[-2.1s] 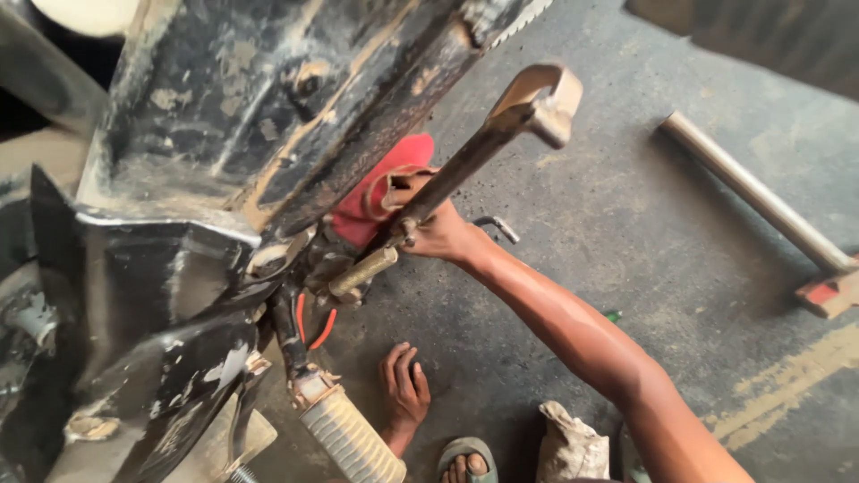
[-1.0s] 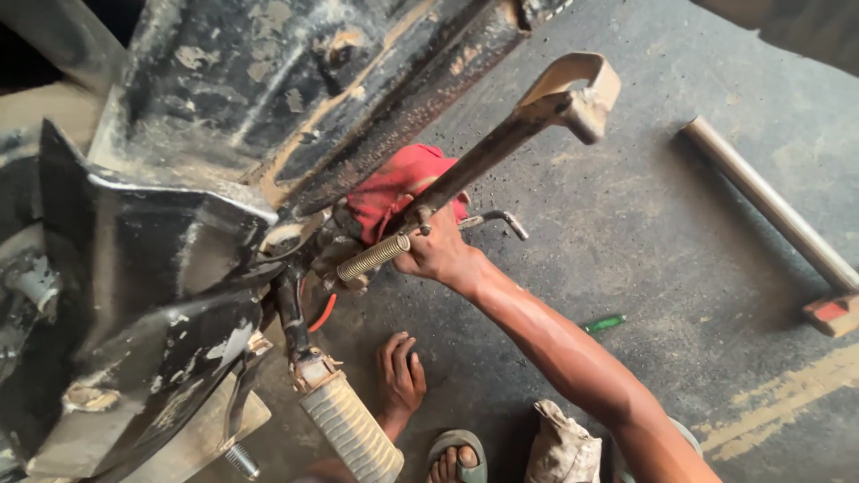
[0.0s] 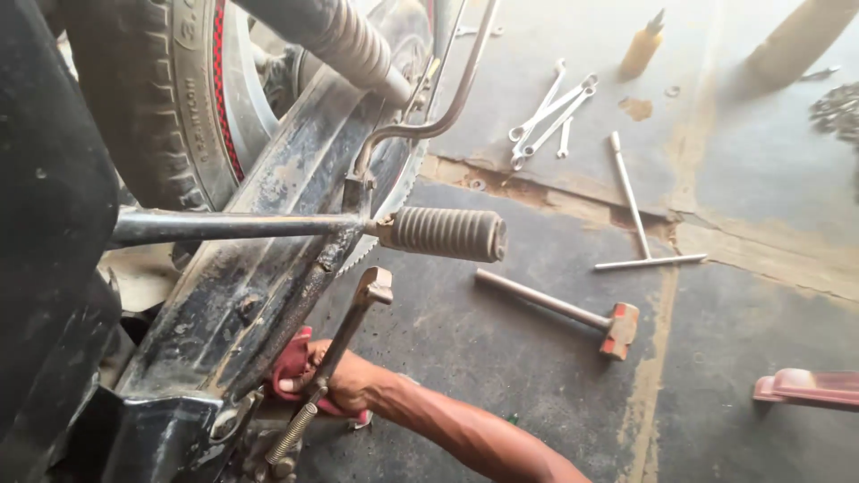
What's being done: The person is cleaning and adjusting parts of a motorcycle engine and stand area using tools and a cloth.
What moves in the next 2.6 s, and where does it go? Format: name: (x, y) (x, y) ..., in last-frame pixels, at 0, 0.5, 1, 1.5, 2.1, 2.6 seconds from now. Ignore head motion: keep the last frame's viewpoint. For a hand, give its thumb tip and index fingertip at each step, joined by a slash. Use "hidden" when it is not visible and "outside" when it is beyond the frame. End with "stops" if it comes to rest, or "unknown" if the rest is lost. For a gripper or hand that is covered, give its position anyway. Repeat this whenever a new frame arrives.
red cloth: (295, 365) (314, 359) (311, 391) (356, 408) (326, 369) (317, 373)
right hand: (282, 386)/(283, 379) (302, 388)/(302, 375) (325, 417)/(314, 409) (353, 417)/(341, 408) (314, 396)/(322, 368) (301, 405)/(318, 392)

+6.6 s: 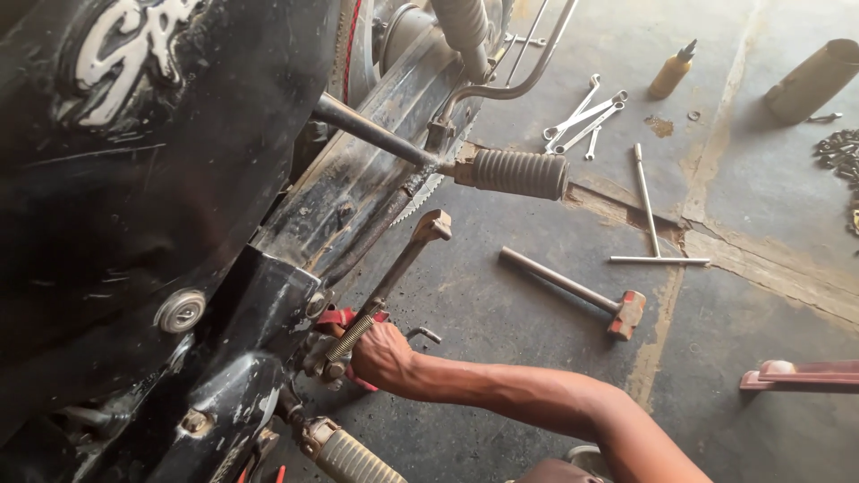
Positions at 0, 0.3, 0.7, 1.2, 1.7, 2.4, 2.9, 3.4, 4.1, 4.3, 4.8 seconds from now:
red cloth: (344, 326) (340, 316) (339, 332) (338, 350) (325, 342) (353, 362) (363, 315) (371, 339) (384, 348) (361, 345) (352, 329)
right hand: (358, 348)/(335, 327) (354, 352)/(336, 318) (348, 375)/(333, 334) (347, 384)/(349, 377) (336, 380)/(314, 343) (354, 377)/(348, 376) (378, 300)/(366, 296) (350, 332)/(316, 313) (341, 339)/(317, 332) (334, 347)/(314, 327) (330, 347)/(313, 318)

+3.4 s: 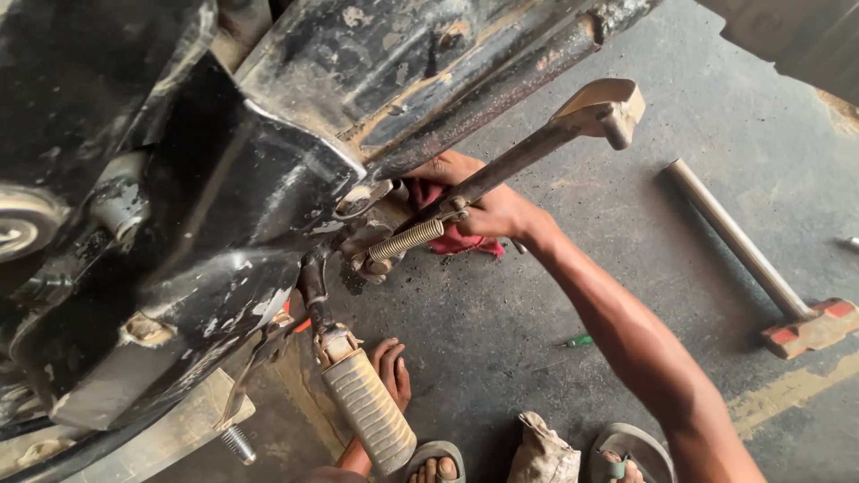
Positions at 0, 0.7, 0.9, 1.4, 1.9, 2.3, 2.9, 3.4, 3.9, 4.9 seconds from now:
red cloth: (454, 231) (467, 239) (442, 222) (440, 197) (451, 208) (435, 201) (419, 190) (434, 193) (433, 210) (427, 267)
right hand: (432, 212)/(401, 170) (422, 205)/(398, 185) (412, 210)/(396, 180) (409, 206)/(399, 166) (437, 192)/(418, 159) (441, 217)/(444, 182) (415, 204)/(422, 168) (436, 176)/(421, 173) (409, 173)/(413, 161) (413, 310)/(414, 268)

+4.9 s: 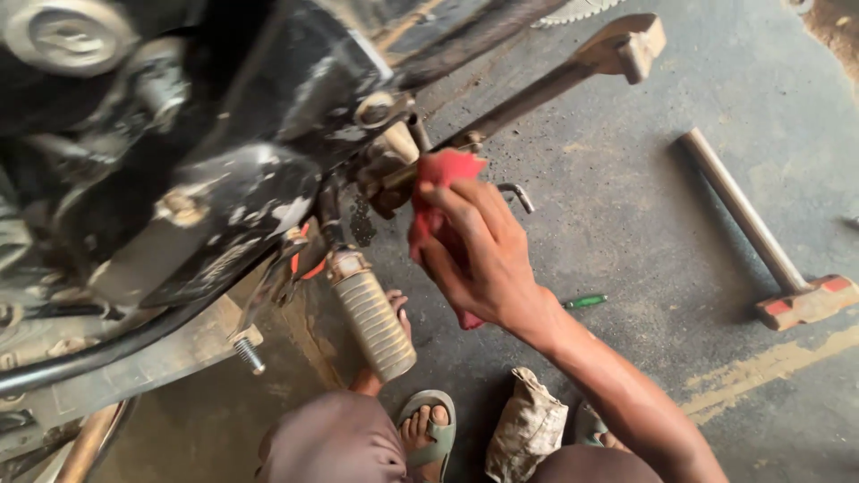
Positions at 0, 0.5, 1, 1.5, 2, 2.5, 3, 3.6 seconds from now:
red cloth: (446, 195) (347, 164) (357, 161) (340, 156) (350, 148) (384, 194) (501, 318) (353, 348)
green-handled screwdriver: (584, 302) (584, 302) (584, 302) (584, 302) (584, 302) (584, 302) (584, 302) (600, 275)
left hand: (400, 312)/(401, 297) (397, 310)/(397, 298) (398, 305)/(396, 294) (398, 300)/(395, 286) (396, 299)/(393, 285) (398, 315)/(399, 300) (464, 340)/(477, 320) (318, 340)/(329, 341)
right hand: (427, 240)/(433, 190) (340, 231)/(313, 183) (354, 222)/(312, 194) (340, 200)/(330, 149) (337, 205)/(313, 143) (403, 218)/(414, 179) (498, 347)/(496, 325) (586, 285)/(593, 271)

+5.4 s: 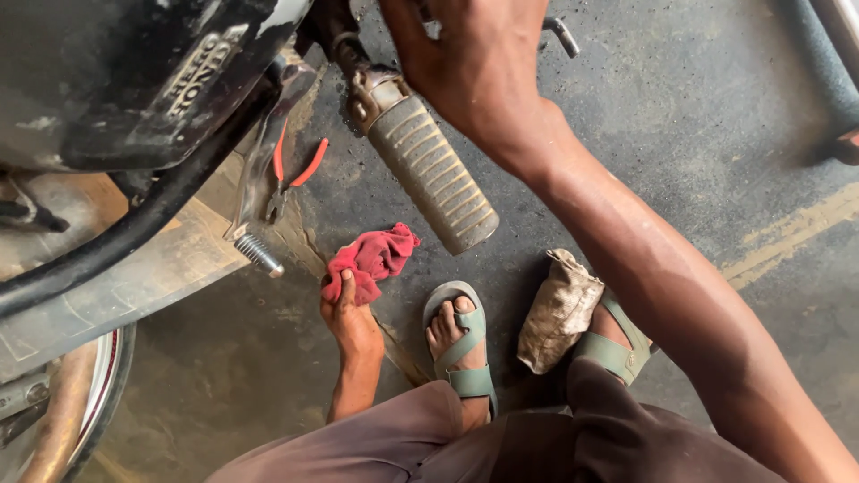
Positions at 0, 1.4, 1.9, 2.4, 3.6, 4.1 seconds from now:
red cloth: (369, 260) (377, 259) (377, 260) (376, 258) (389, 226) (379, 216)
left hand: (345, 271)/(347, 272) (356, 269)/(352, 260) (355, 270)/(352, 260) (354, 267)/(351, 258) (376, 239)/(378, 201) (355, 246)/(354, 210)

